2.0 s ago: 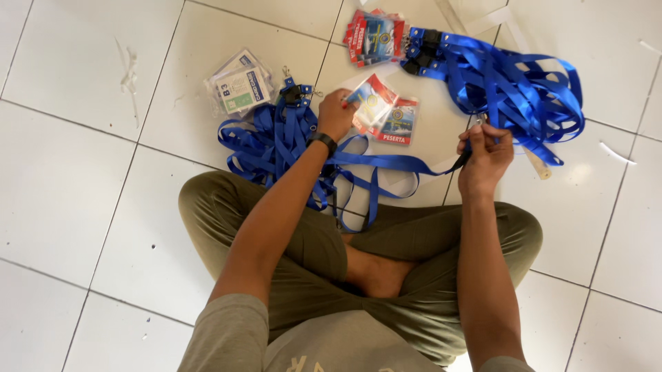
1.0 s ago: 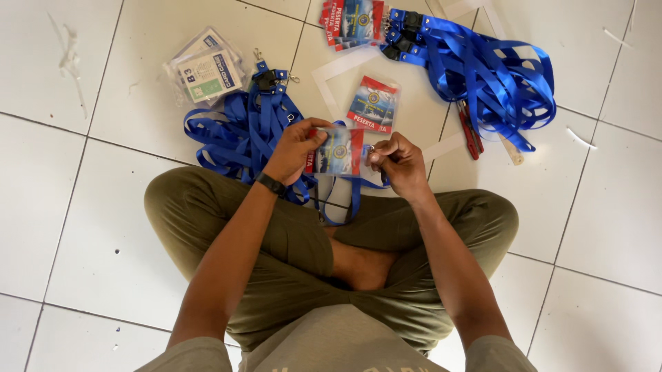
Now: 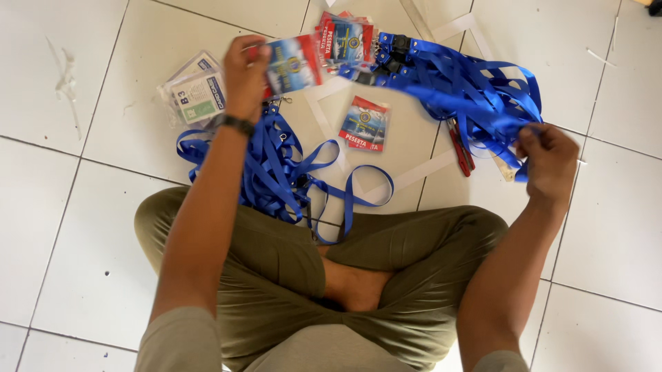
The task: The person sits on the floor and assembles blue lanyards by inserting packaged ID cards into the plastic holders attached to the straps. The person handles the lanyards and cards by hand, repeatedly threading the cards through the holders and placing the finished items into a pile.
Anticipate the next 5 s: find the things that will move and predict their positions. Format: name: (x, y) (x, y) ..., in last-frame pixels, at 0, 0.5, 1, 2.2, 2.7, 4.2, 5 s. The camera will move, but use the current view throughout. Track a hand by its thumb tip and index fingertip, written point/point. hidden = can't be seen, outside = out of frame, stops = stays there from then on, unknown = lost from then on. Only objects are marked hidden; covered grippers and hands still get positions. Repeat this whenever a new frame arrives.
red and blue ID card in plastic holder: (292, 65) (336, 79) stops
red and blue ID card in plastic holder: (365, 124) (365, 124) (365, 124) (365, 124) (370, 124) (322, 175) (349, 48)
blue lanyard with metal clip: (455, 101) (464, 74) (475, 81) hidden hidden hidden hidden
blue lanyard with metal clip: hidden (268, 145) (280, 154) (428, 257) (414, 237) (393, 255) (466, 74)
left hand: (268, 48)/(264, 40) (271, 92)/(272, 86) (328, 125)/(320, 113) (394, 315)/(412, 279) (374, 140)/(340, 112) (311, 173)/(317, 156) (306, 119)/(305, 104)
right hand: (523, 132)/(520, 132) (489, 116)/(509, 109) (409, 143)/(400, 146) (505, 155)/(511, 145) (459, 140)/(464, 135) (373, 197)/(374, 171) (487, 108)/(514, 94)

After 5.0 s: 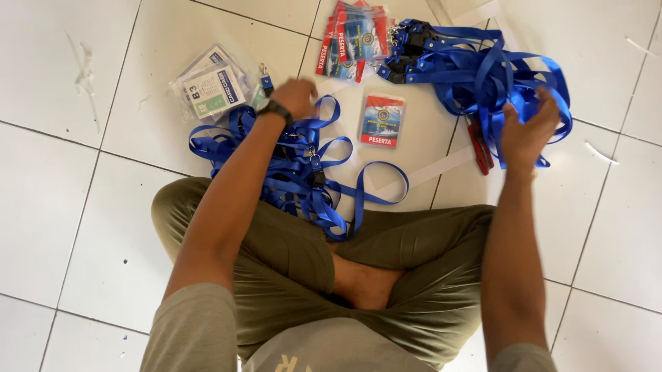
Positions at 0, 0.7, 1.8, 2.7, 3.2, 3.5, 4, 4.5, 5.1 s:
red and blue ID card in plastic holder: (383, 121) (383, 121) (383, 121) (384, 122) (359, 164) (347, 188) (317, 159) (233, 106) (145, 106)
blue lanyard with metal clip: (486, 67) (495, 80) hidden hidden hidden hidden hidden hidden hidden
blue lanyard with metal clip: (295, 139) (278, 148) (418, 198) (411, 207) (394, 216) (383, 218) (390, 194) (386, 159) (310, 141)
left hand: (317, 113)/(316, 98) (280, 101)/(273, 91) (313, 223)/(317, 225) (376, 130)/(359, 114) (354, 161)/(353, 144) (343, 176)/(347, 162) (308, 150)/(311, 132) (219, 115)/(216, 92) (155, 119)/(133, 69)
right hand: (508, 103)/(539, 88) (381, 176)/(384, 164) (537, 169)/(527, 154) (452, 149)/(457, 145) (420, 158)/(431, 158) (382, 180)/(390, 179) (395, 207)/(392, 185) (447, 201)/(447, 168) (390, 180)/(386, 176)

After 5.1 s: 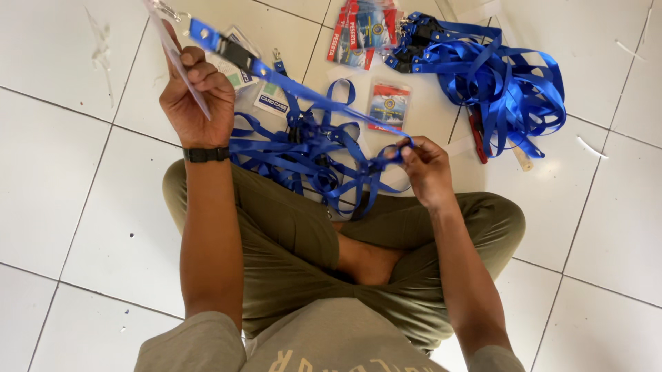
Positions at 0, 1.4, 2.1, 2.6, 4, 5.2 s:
red and blue ID card in plastic holder: (180, 60) (320, 90) (310, 93) (318, 90) (375, 31) (375, 31)
blue lanyard with metal clip: (331, 105) (363, 140) (359, 138) (343, 154) (486, 61) (486, 61)
blue lanyard with metal clip: hidden hidden hidden hidden (295, 106) (400, 165)
left hand: (188, 74)/(170, 25) (296, 87)/(298, 76) (284, 92)/(286, 86) (290, 88)/(294, 84) (310, 61)/(292, 58) (306, 175)/(312, 175)
right hand: (402, 149)/(398, 145) (387, 158)/(375, 153) (363, 168)/(371, 159) (338, 183)/(323, 183) (544, 88)/(578, 80) (525, 157)/(524, 145)

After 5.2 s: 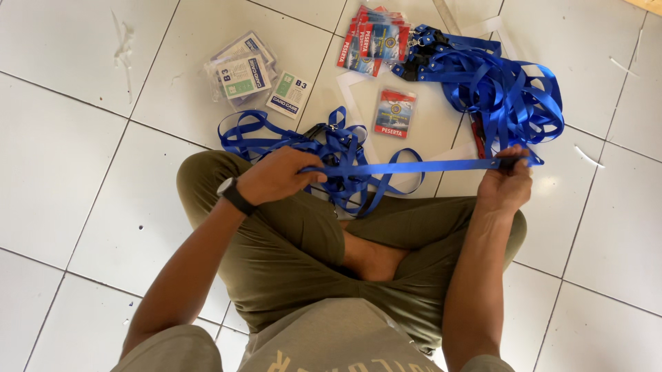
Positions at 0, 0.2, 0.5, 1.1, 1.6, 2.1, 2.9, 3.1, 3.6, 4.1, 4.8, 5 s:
red and blue ID card in plastic holder: (394, 113) (394, 113) (394, 113) (385, 109) (373, 100) (368, 169) (322, 130) (313, 88) (380, 48) stops
blue lanyard with metal clip: (409, 167) (420, 191) (419, 195) (417, 195) (417, 193) (394, 200) (428, 174) (458, 136) (494, 69) (494, 69) hidden hidden
blue lanyard with metal clip: hidden hidden hidden hidden hidden hidden hidden hidden hidden (316, 145) (361, 165) (372, 168)
left hand: (322, 171)/(326, 172) (351, 211)/(347, 211) (404, 129)/(375, 112) (382, 124)/(370, 107) (374, 110)/(366, 96) (370, 171)/(376, 157) (314, 134)/(322, 115) (306, 91)/(305, 74) (356, 50)/(351, 35) (317, 129)/(315, 116) (374, 164)/(372, 150) (377, 172)/(372, 144)
right hand: (528, 163)/(527, 151) (523, 153)/(512, 144) (503, 145)/(496, 140) (487, 137)/(486, 134) (471, 138)/(477, 134) (407, 162)/(417, 161) (443, 189)/(436, 176) (511, 165)/(509, 154) (546, 80)/(569, 67) (459, 131)/(474, 119) (379, 157)/(374, 153) (407, 147)/(402, 147)

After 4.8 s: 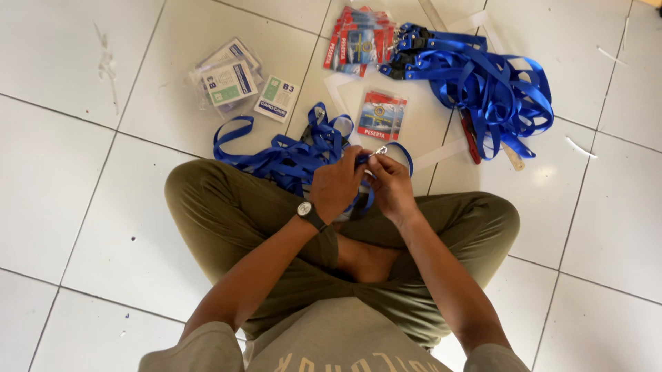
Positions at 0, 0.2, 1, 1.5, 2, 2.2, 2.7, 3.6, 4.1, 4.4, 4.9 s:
red and blue ID card in plastic holder: (381, 115) (381, 115) (388, 113) (368, 105) (350, 163) (354, 172) (348, 173) (371, 58) stops
blue lanyard with metal clip: (352, 165) (363, 168) (401, 199) (396, 203) (384, 211) (385, 210) (382, 213) (484, 67) (484, 67) hidden hidden
blue lanyard with metal clip: hidden hidden hidden hidden hidden hidden hidden hidden (279, 149) (337, 165) (383, 169)
left hand: (364, 164)/(361, 150) (368, 172)/(361, 145) (374, 106)/(368, 104) (370, 109)/(362, 91) (350, 157)/(356, 138) (354, 166)/(363, 148) (347, 167)/(358, 148) (331, 84)/(331, 76) (291, 110)/(280, 110) (354, 150)/(360, 138) (384, 136)/(377, 114)
right hand: (369, 157)/(364, 153) (396, 146)/(392, 146) (444, 134)/(449, 123) (442, 133)/(437, 132) (403, 150)/(404, 140) (393, 157)/(397, 152) (381, 168)/(383, 159) (527, 83)/(543, 68) (414, 142)/(417, 135) (361, 152)/(344, 156) (444, 133)/(431, 128)

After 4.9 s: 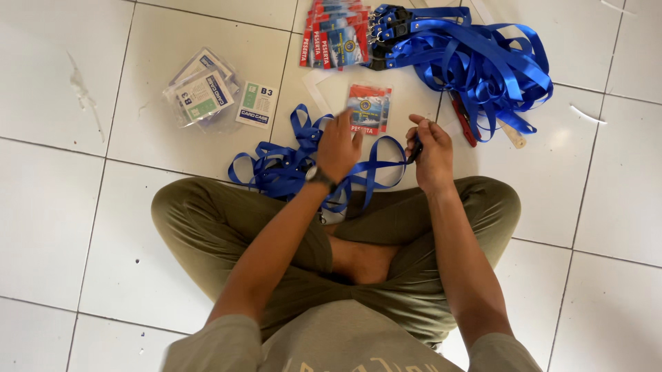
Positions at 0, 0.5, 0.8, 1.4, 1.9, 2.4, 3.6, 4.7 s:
red and blue ID card in plastic holder: (367, 109) (349, 95) (328, 132) (336, 174) (307, 149) (309, 99) (347, 42) (347, 42)
blue lanyard with metal clip: (367, 165) (361, 168) (359, 170) (357, 190) (357, 185) (449, 107) (461, 51) (461, 51)
blue lanyard with metal clip: hidden hidden hidden hidden hidden hidden (315, 167) (361, 166)
left hand: (364, 130)/(353, 108) (347, 107)/(338, 90) (329, 147)/(322, 120) (326, 177)/(334, 153) (295, 153)/(299, 124) (296, 91)/(296, 82) (290, 150)/(295, 158) (350, 113)/(345, 102)
right hand: (423, 121)/(410, 117) (419, 122)/(414, 115) (408, 125)/(408, 119) (364, 152)/(368, 148) (370, 181)/(364, 155) (505, 123)/(499, 115) (325, 156)/(331, 149) (403, 120)/(398, 112)

